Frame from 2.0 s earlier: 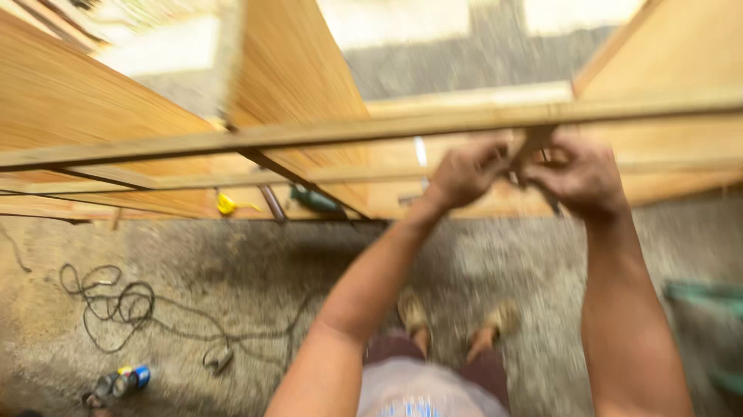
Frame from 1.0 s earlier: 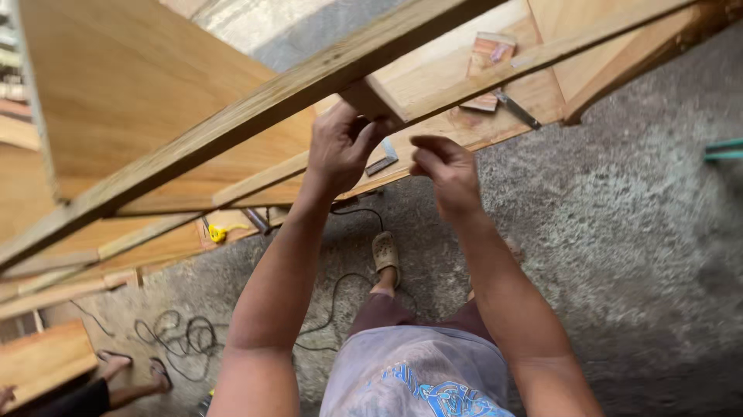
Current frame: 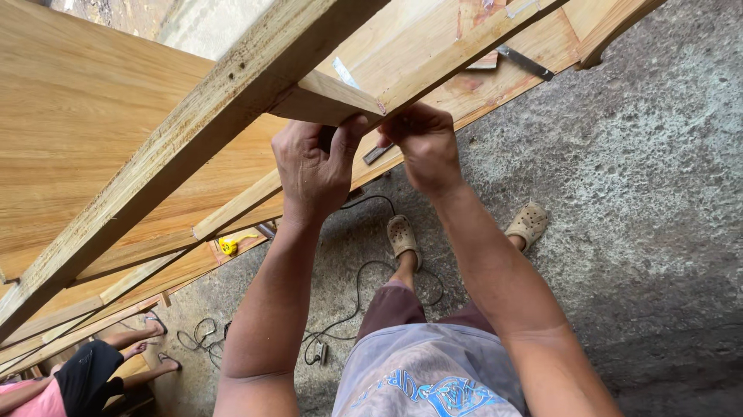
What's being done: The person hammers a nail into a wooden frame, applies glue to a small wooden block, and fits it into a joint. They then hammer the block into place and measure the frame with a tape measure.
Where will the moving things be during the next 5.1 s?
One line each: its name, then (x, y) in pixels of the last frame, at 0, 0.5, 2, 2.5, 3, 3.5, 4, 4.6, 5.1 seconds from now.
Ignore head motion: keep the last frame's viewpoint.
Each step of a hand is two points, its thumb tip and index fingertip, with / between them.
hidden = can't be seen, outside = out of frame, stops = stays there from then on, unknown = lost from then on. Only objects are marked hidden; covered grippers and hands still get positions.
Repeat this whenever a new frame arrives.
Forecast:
claw hammer with wooden handle: (265, 231) (265, 231) (265, 231) (265, 231) (265, 231) (265, 231) (265, 231) (241, 204) (256, 266)
left hand: (356, 117)/(352, 116) (362, 107)/(355, 109) (372, 94)/(356, 81) (363, 120)/(354, 116) (365, 136)/(354, 109) (343, 129)/(340, 122) (348, 178)/(324, 159) (279, 224)/(273, 226) (275, 268)/(271, 266)
right hand: (385, 124)/(379, 123) (395, 124)/(385, 116) (406, 88)/(397, 88) (408, 105)/(388, 109) (397, 121)/(374, 122) (384, 118)/(369, 123) (394, 131)/(372, 124) (530, 115)/(516, 99) (525, 62)/(510, 38)

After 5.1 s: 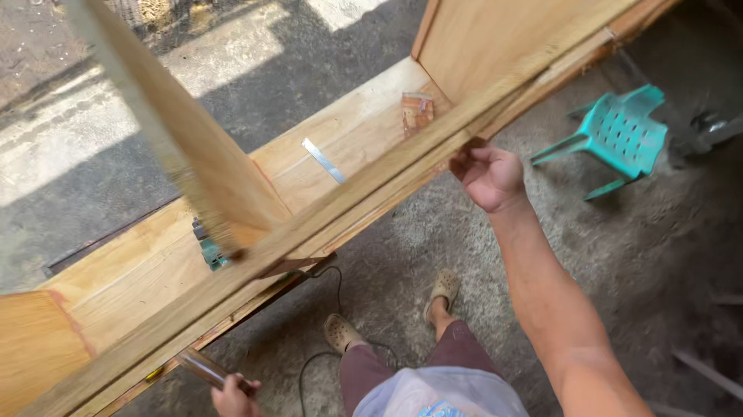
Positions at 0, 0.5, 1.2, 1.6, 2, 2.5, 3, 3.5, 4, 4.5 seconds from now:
claw hammer with wooden handle: (204, 370) (362, 300) (437, 205) (422, 227) (441, 224) (446, 229) (455, 227) (483, 219) (479, 225) (543, 237)
left hand: (233, 365)/(226, 365) (390, 340)/(386, 321) (456, 221)/(430, 210) (484, 138)/(437, 115) (477, 146)/(450, 125) (466, 135)/(458, 116) (466, 138)/(460, 129) (462, 141)/(459, 131) (462, 132)/(447, 126) (490, 134)/(490, 117)
right hand: (479, 145)/(467, 130) (444, 185)/(427, 161) (451, 223)/(447, 211) (460, 233)/(449, 196) (471, 222)/(461, 189) (468, 222)/(453, 198) (474, 229)/(457, 191) (487, 222)/(465, 191) (471, 231)/(452, 200) (503, 266)/(523, 212)

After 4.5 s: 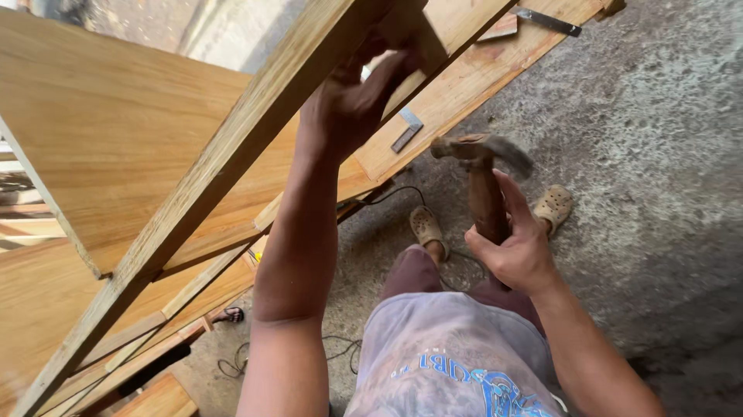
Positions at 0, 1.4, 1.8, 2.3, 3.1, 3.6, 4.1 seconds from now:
claw hammer with wooden handle: (488, 203) (476, 175) (445, 142) (440, 141) (480, 139) (453, 105) (453, 105)
flat metal glue blade: (547, 22) (547, 22) (547, 22) (547, 22) (547, 22) (546, 30) (514, 86)
left hand: (410, 73)/(409, 48) (402, 65)/(402, 52) (379, 47)/(380, 32) (383, 50)/(372, 48) (405, 64)/(392, 54) (396, 69)/(389, 41) (365, 104)/(359, 96)
right hand: (467, 229)/(492, 164) (461, 188)/(478, 131) (438, 143)/(435, 109) (443, 146)/(437, 105) (472, 136)/(482, 100) (541, 42)/(556, 27) (545, 92)/(535, 80)

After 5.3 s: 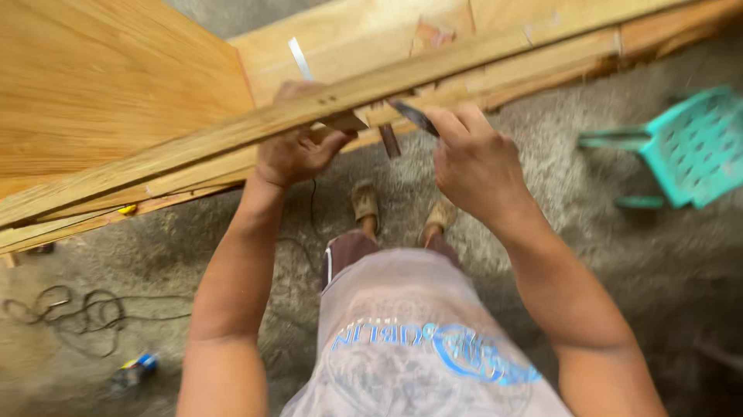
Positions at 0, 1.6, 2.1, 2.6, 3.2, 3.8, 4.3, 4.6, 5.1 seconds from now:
yellow tape measure: (128, 210) (128, 210) (128, 210) (128, 210) (181, 258) (334, 330) (580, 354) outside outside
flat metal glue blade: (416, 117) (452, 122) (447, 107) hidden hidden (502, 101) stops
left hand: (357, 135)/(340, 100) (303, 146)/(278, 119) (338, 333)/(331, 325) (241, 252)/(226, 252) (229, 238)/(220, 234) (344, 293)/(342, 270) (523, 289)/(510, 279) (386, 218)/(383, 218) (406, 214)/(414, 210)
right hand: (436, 142)/(420, 122) (457, 146)/(449, 140) (409, 139)/(420, 131) (354, 272)/(357, 259) (353, 274)/(344, 252) (360, 318)/(342, 284) (526, 311)/(532, 272) outside outside

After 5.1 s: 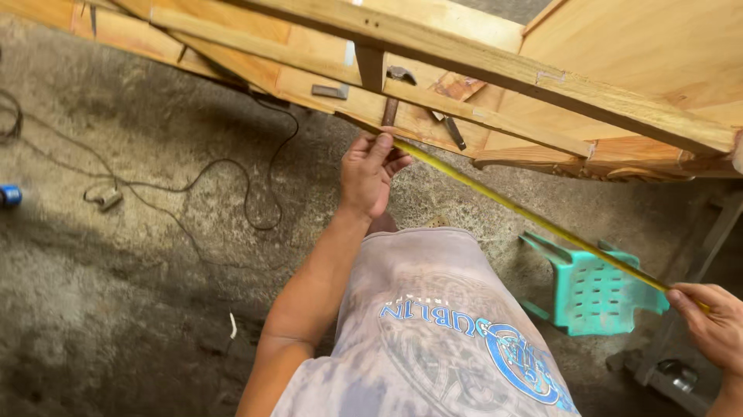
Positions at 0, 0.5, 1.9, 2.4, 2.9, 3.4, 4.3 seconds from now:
yellow tape measure: (694, 303) (717, 252) outside outside outside outside outside
left hand: (385, 143)/(392, 144) (403, 111)/(407, 126) (461, 106)/(461, 121) (469, 112)/(471, 127) (466, 110)/(469, 124) (469, 113)/(471, 126) (470, 116)/(474, 128)
right hand: (671, 293)/(672, 291) (706, 242)/(708, 245) (720, 331)/(716, 341) outside outside outside outside

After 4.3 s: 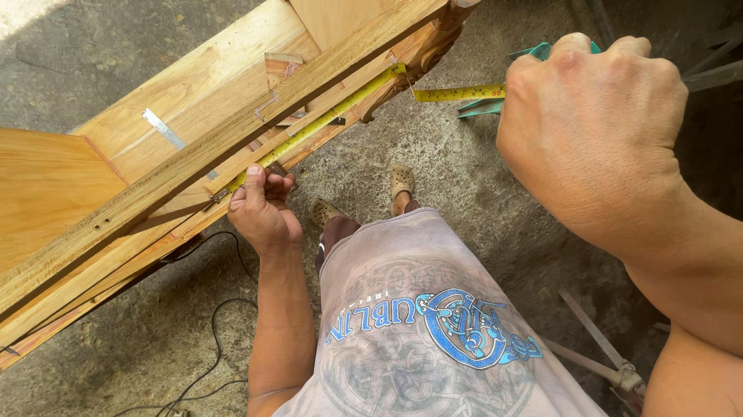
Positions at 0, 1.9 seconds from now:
yellow tape measure: (511, 93) (438, 162)
left hand: (253, 168)/(267, 173) (136, 272)/(150, 276)
right hand: (545, 102)/(558, 103) (558, 136)/(563, 155)

